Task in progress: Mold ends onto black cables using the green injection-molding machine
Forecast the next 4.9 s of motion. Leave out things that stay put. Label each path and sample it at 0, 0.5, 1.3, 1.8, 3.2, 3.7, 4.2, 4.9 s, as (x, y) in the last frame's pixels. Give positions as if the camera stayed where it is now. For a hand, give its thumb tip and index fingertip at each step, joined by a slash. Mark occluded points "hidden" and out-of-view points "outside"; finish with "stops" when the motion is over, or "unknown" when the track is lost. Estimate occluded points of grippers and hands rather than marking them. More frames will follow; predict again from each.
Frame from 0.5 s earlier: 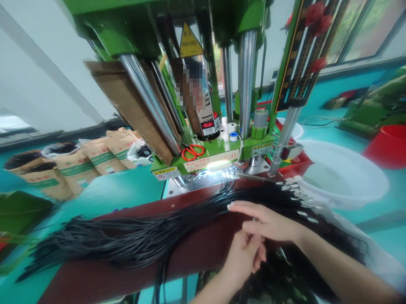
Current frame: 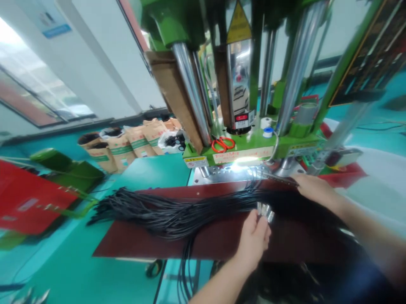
small bunch of black cables with metal plugs: (261, 218) (254, 216) (269, 223) (261, 216) hidden (262, 219) (261, 219) (258, 221)
long metal plug-holder bar: (286, 183) (287, 185) (277, 197) (280, 199) (274, 202) (268, 202) stops
left hand: (270, 215)/(266, 222) (263, 213)/(260, 220) (287, 225)/(281, 231) (270, 209)/(273, 215) unknown

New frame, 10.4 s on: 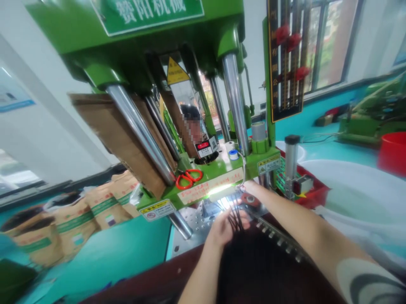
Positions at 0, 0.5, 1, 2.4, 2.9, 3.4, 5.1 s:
large bundle of black cables: hidden outside outside outside (203, 300) (239, 271) (239, 271)
small bunch of black cables with metal plugs: (266, 253) hidden hidden hidden hidden hidden (227, 220)
small bunch of black cables with molded ends: (235, 220) (228, 235) (225, 261) outside hidden hidden hidden
long metal plug-holder bar: hidden (223, 203) (217, 203) hidden hidden hidden (190, 235)
left hand: (231, 207)/(239, 203) (234, 226)/(238, 237) (246, 283)/(257, 302) outside unknown

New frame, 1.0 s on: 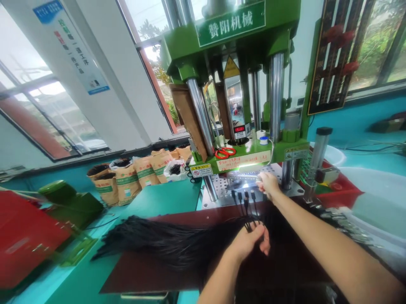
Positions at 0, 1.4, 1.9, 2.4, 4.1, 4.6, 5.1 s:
large bundle of black cables: (203, 241) (203, 241) (227, 234) (254, 227) stops
small bunch of black cables with molded ends: (247, 211) (100, 212) hidden hidden hidden hidden hidden
long metal plug-holder bar: (244, 177) hidden hidden hidden (221, 192) stops
left hand: (262, 224)/(267, 239) (105, 195)/(115, 193) unknown

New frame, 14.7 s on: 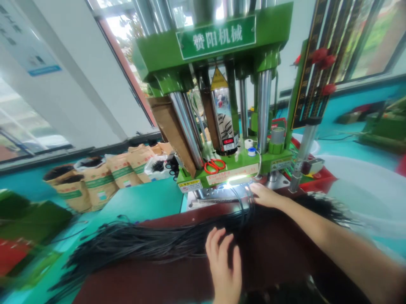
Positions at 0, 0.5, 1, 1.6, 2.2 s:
long metal plug-holder bar: (219, 200) (221, 198) (271, 196) hidden hidden
small bunch of black cables with metal plugs: hidden hidden hidden (282, 202) (282, 182)
left hand: (230, 247)/(231, 235) (229, 245)/(230, 234) (265, 241)/(270, 225) (280, 207)/(279, 209) (276, 196)/(273, 199)
right hand: (251, 199)/(246, 190) (241, 199)/(241, 198) (295, 199)/(282, 194) (308, 228)/(296, 226) (301, 222)/(293, 224)

